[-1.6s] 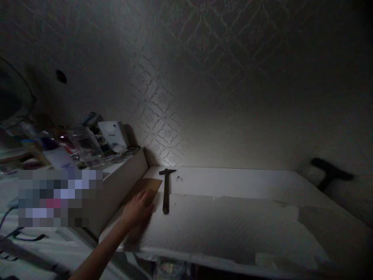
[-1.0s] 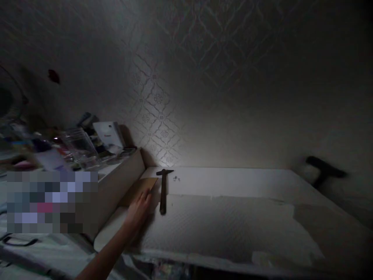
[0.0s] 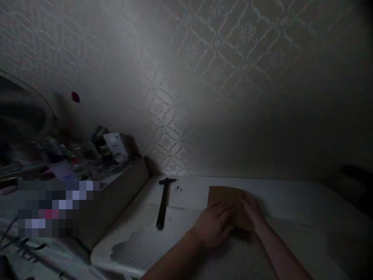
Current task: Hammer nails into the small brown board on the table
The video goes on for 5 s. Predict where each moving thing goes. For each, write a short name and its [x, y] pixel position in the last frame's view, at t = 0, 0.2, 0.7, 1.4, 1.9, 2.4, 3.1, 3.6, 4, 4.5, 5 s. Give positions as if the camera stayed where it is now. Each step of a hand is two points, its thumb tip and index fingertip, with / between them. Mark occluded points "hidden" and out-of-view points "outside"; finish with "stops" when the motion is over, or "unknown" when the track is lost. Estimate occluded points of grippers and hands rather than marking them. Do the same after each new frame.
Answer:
dark hammer: [164, 201] [164, 201] [164, 201] [164, 201] [164, 201] [164, 201] [164, 201] [170, 211] [171, 213] [279, 277] [297, 245]
left hand: [234, 230]/[238, 212] [189, 197]/[192, 192] [175, 191]/[175, 192] [213, 203]/[212, 204] [212, 205]/[210, 204] [213, 206]/[211, 207] [204, 197]/[202, 195] [164, 204]/[162, 201] [161, 201]/[162, 201] [210, 199]/[210, 197] [227, 202]/[222, 194]
right hand: [239, 193]/[237, 192] [240, 196]/[241, 191] [240, 199]/[239, 194] [238, 198]/[237, 197] [238, 197]/[237, 196] [237, 198]/[236, 196] [237, 198]/[236, 196] [237, 197]/[235, 196] [236, 197]/[233, 195] [231, 191]/[228, 188] [248, 189]/[244, 185]

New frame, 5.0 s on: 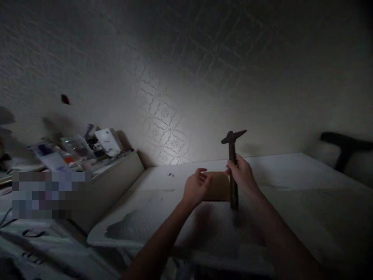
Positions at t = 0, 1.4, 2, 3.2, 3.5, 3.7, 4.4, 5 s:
dark hammer: [233, 168] [220, 181] stops
left hand: [210, 176]/[207, 171] [206, 195]/[202, 182] [206, 195]/[202, 182] [205, 195]/[202, 183] [205, 196]/[202, 183] [205, 196]/[202, 184] [206, 195]/[201, 181] [205, 193]/[201, 180]
right hand: [228, 161]/[226, 160] [217, 182]/[210, 175] stops

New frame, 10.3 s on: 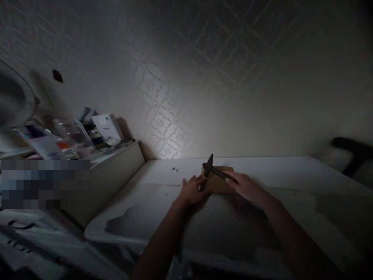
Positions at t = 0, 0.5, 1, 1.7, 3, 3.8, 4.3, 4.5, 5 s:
dark hammer: [232, 179] [233, 179] [233, 179] [233, 179] [233, 179] [240, 177] [243, 179] stops
left hand: [212, 191]/[208, 180] [213, 191]/[208, 180] [212, 192]/[208, 180] [212, 192]/[208, 180] [212, 192]/[208, 180] [212, 192]/[208, 179] [212, 192]/[208, 179] [212, 192]/[208, 179] [193, 177]/[192, 172]
right hand: [227, 180]/[219, 173] [227, 179]/[220, 173] [227, 179]/[219, 173] [227, 180]/[219, 174] [227, 179]/[220, 173] [235, 176]/[230, 172] [238, 182]/[238, 183] [237, 182]/[239, 184] [228, 177]/[227, 170]

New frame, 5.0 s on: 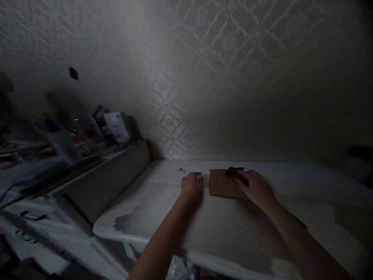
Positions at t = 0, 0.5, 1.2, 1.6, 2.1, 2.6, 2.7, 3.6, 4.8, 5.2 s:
dark hammer: [252, 185] [260, 192] [260, 192] [260, 192] [260, 192] [260, 192] [260, 192] [260, 192] [256, 182] [253, 180]
small metal nail: hidden [177, 169] hidden hidden [224, 179] [224, 179] hidden hidden [217, 181] [216, 180]
left hand: [201, 178]/[200, 174] [176, 171]/[177, 169] [195, 170]/[196, 171] [227, 178]/[227, 180] [223, 177]/[224, 180] stops
right hand: [238, 180]/[236, 173] [220, 191]/[219, 179] [222, 185]/[218, 176] [231, 179]/[225, 179] [224, 179]/[224, 181] [225, 176]/[225, 180] [225, 176]/[224, 181] [227, 177]/[225, 180] [245, 179]/[245, 177] [239, 179]/[236, 173]

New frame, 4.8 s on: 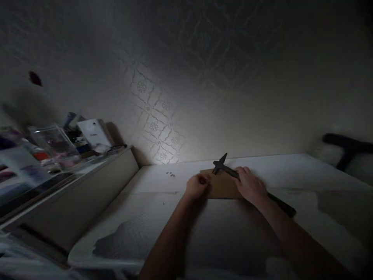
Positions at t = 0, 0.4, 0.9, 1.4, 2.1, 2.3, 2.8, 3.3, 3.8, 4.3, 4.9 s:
right hand: [235, 177]/[235, 175] [229, 178]/[226, 172] stops

